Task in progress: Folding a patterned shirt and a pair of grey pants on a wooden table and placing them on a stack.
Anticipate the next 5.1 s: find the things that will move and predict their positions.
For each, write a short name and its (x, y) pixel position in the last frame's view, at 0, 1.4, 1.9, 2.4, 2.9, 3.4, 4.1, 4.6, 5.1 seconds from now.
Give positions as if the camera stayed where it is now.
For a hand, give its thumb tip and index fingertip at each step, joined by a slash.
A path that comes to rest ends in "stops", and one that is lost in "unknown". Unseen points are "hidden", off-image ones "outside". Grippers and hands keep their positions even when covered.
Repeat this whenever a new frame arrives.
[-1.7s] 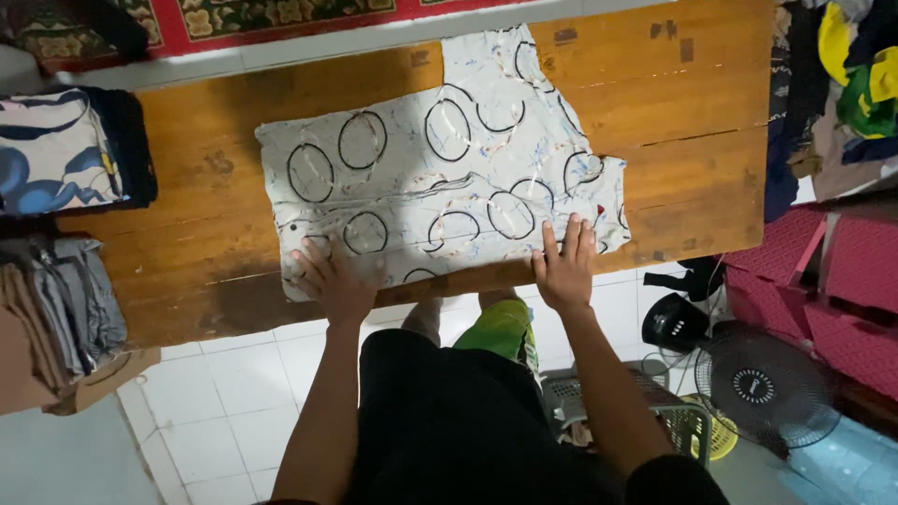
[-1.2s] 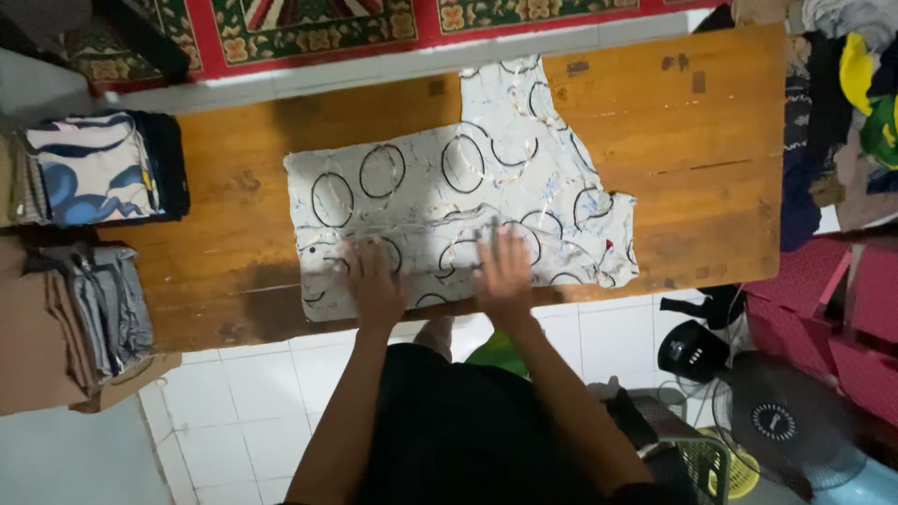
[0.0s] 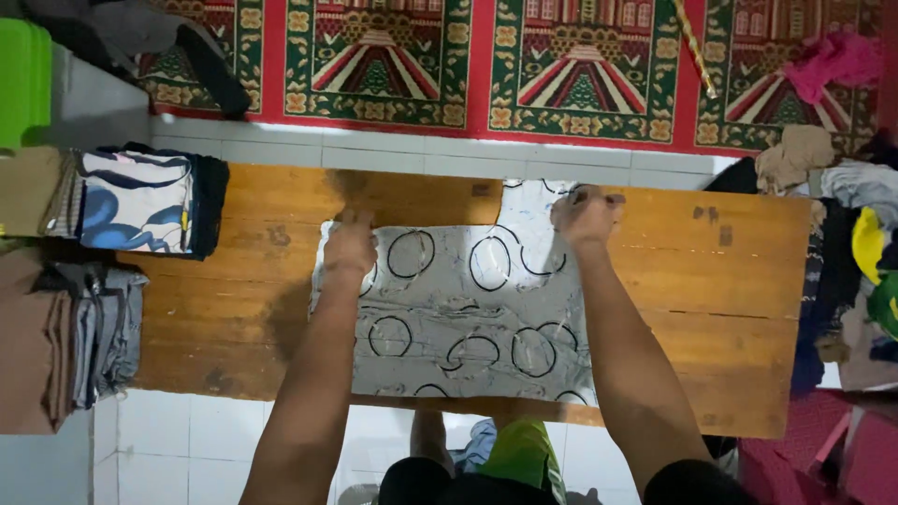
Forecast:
white shirt with black circle pattern: (466, 297) (477, 366) (483, 353) (485, 346) (490, 361) (479, 379) (480, 374) (482, 364) (470, 370)
left hand: (369, 243)/(370, 214) (330, 365)/(328, 361) (349, 379)/(344, 363) (383, 377)/(372, 347) (511, 362)/(521, 365) (414, 434)/(415, 403) (341, 379)/(345, 359) (349, 349)/(341, 335) (409, 364)/(392, 338)
right hand: (561, 204)/(574, 203) (618, 357)/(640, 353) (591, 387)/(594, 378) (571, 269)/(585, 264) (545, 439)/(546, 415) (531, 430)/(534, 408) (533, 379)/(538, 367) (561, 364)/(561, 352) (478, 373)/(478, 339)

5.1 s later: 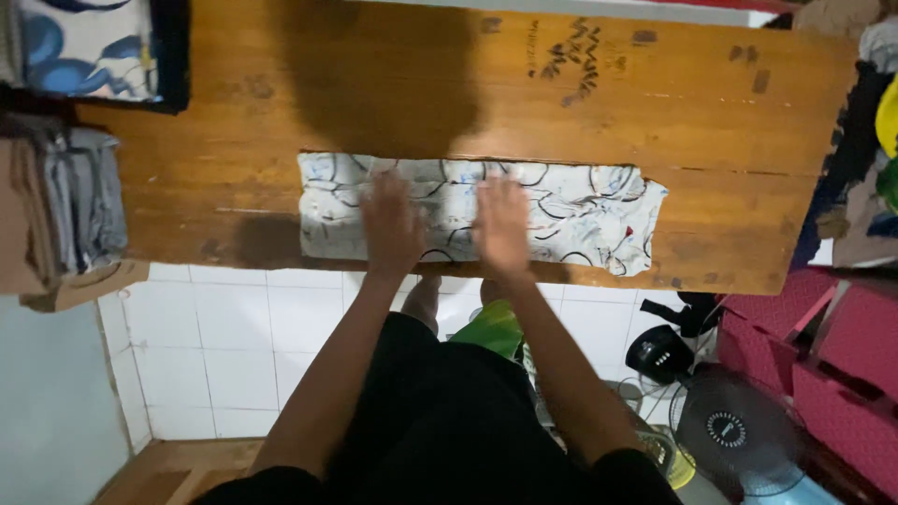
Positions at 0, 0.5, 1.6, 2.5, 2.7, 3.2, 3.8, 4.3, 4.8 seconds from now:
white shirt with black circle pattern: (474, 213) (479, 211) (482, 214) (480, 207) (485, 203) (488, 203) (490, 222) (523, 229) (540, 224)
left hand: (410, 208)/(391, 176) (390, 200)/(355, 167) (349, 221)/(342, 233) (370, 195)/(344, 166) (372, 182)/(341, 146) (336, 209)/(297, 192) (351, 219)/(334, 202) (443, 265)/(421, 204) (458, 236)/(450, 201)
right hand: (481, 222)/(483, 181) (559, 195)/(598, 165) (527, 249)/(515, 231) (499, 226)/(500, 188) (476, 214)/(500, 175) (479, 212)/(502, 176) (355, 238)/(376, 203) (440, 220)/(442, 200) (505, 220)/(518, 195)

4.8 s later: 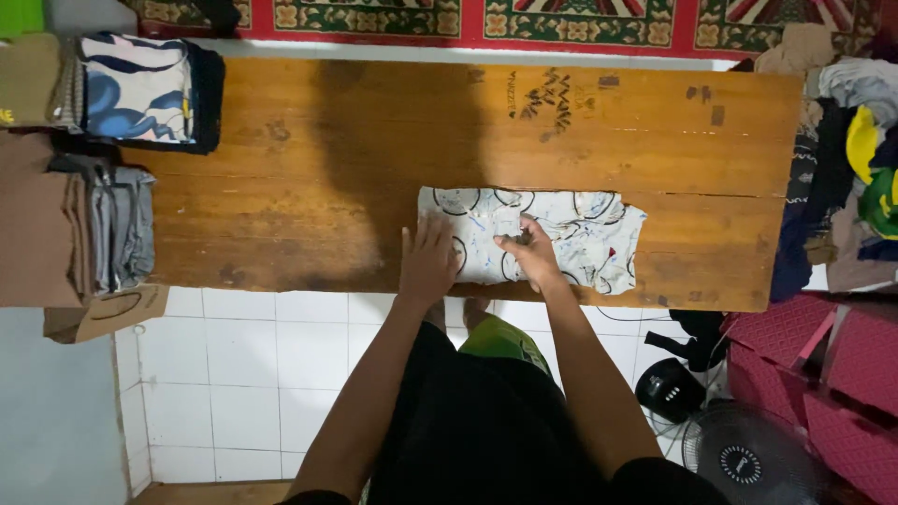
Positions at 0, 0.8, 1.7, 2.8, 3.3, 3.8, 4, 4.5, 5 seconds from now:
white shirt with black circle pattern: (529, 241) (538, 232) (566, 237) (575, 212) (577, 220) stops
left hand: (455, 254)/(447, 223) (462, 249)/(435, 203) (522, 248)/(507, 235) (564, 229)/(562, 192) (568, 237)/(566, 196) (535, 271)/(516, 220) (526, 269)/(521, 252) (514, 267)/(517, 258) (528, 265)/(528, 256)
right hand: (498, 239)/(509, 218) (510, 239)/(520, 215) (522, 227)/(518, 218) (573, 221)/(584, 190) (573, 231)/(590, 196) (572, 228)/(588, 195) (571, 228)/(587, 194) (570, 227)/(586, 194) (552, 273)/(556, 240)

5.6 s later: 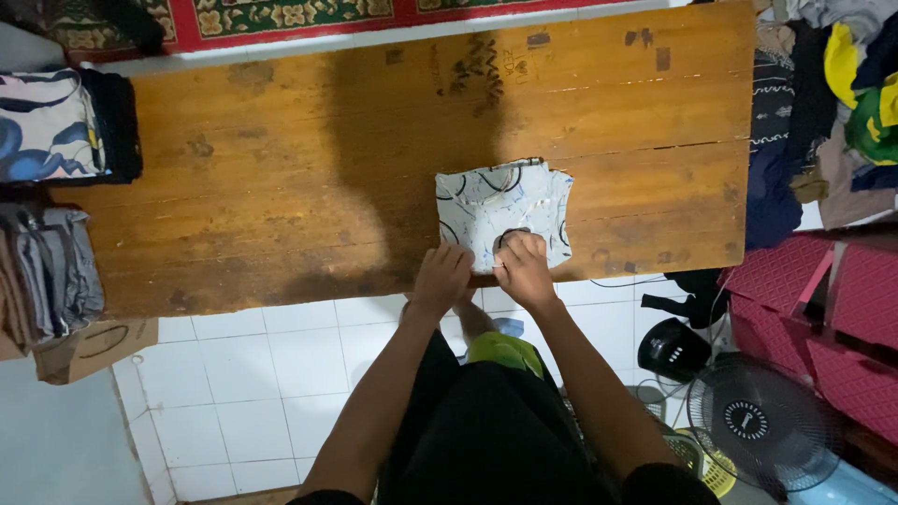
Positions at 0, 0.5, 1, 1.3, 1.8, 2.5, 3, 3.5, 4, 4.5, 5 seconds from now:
white shirt with black circle pattern: (502, 216) (503, 215) (507, 212) (502, 213) (517, 222) (518, 234) (373, 183) (134, 247) outside outside outside
left hand: (470, 276)/(469, 260) (476, 266)/(477, 255) (470, 270)/(476, 259) (477, 259)/(473, 247) (486, 230)/(480, 227) (507, 280)/(503, 272) (294, 286)/(310, 238) (82, 343)/(83, 310) outside outside outside
right hand: (497, 264)/(499, 257) (498, 266)/(498, 260) (505, 243)/(508, 212) (496, 243)/(505, 205) (535, 255)/(556, 244) (579, 259)/(563, 247) (462, 218)/(461, 204) (149, 270)/(173, 234) outside outside outside

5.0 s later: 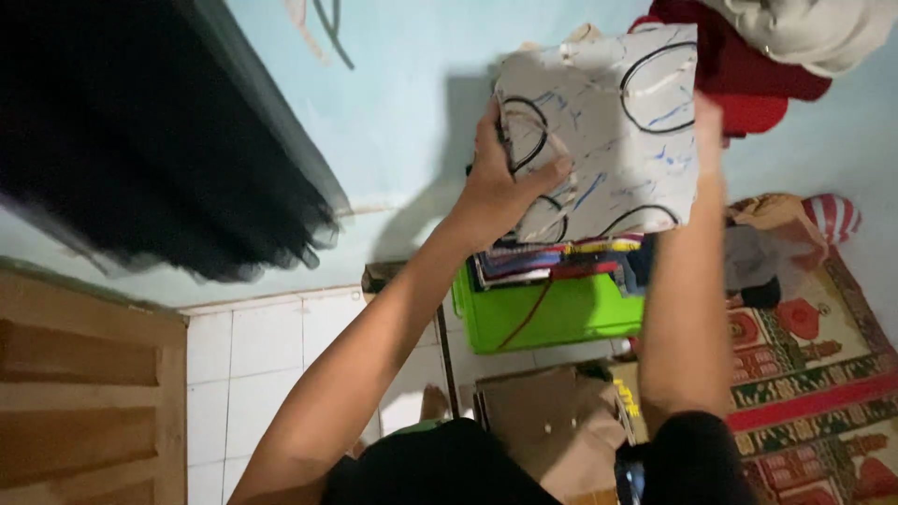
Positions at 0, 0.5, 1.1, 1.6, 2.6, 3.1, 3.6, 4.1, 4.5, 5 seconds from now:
white shirt with black circle pattern: (596, 137) (568, 62) (553, 73) (548, 87) (552, 75) (560, 55) (552, 65) (521, 115) (521, 115) hidden
left hand: (565, 168)/(496, 101) (562, 77)/outside (529, 67)/(498, 35) (513, 71)/(509, 37) (542, 54)/(552, 35) (579, 71)/(600, 38) (577, 112)/(592, 61) (499, 195)/(472, 151) (465, 350)/(457, 306) (475, 470)/(498, 428)
right hand: (683, 81)/(637, 93) (589, 26)/outside (578, 33)/outside (533, 77)/(537, 48) (554, 57)/(558, 40) (530, 110)/(577, 78) (507, 163)/(538, 135) (486, 291)/(515, 254) (493, 365)/(531, 331) outside

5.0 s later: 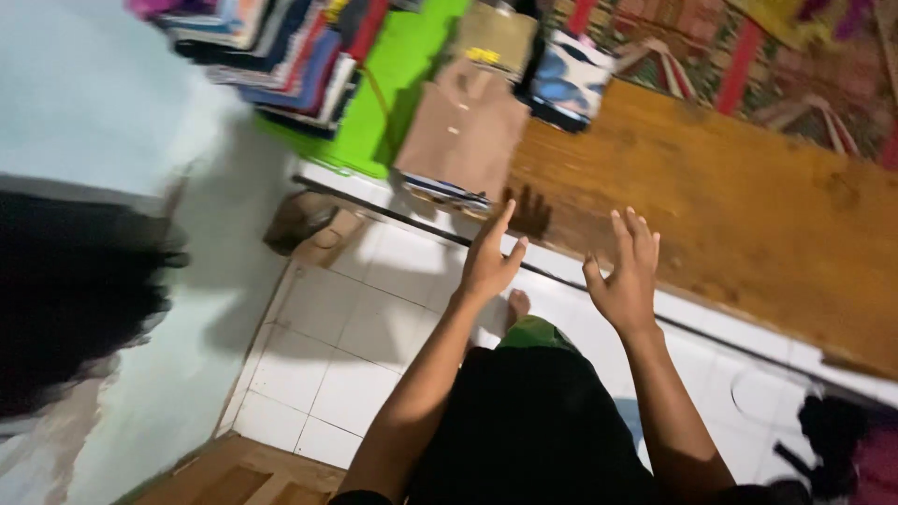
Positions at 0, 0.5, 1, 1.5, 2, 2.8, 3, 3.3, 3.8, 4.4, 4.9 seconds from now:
left hand: (525, 240)/(510, 200) (680, 311)/(680, 274) (777, 365)/(777, 339) (834, 356)/(833, 340) (865, 310)/(871, 294) (894, 276)/(884, 255) (879, 281)/(861, 262) (871, 278)/(859, 260) (892, 273)/(888, 256) outside outside
right hand: (590, 258)/(614, 213) (758, 369)/(801, 341) outside outside outside (844, 282)/(845, 280) (807, 273)/(804, 279) (793, 269)/(786, 271) (886, 289)/(889, 289) outside outside

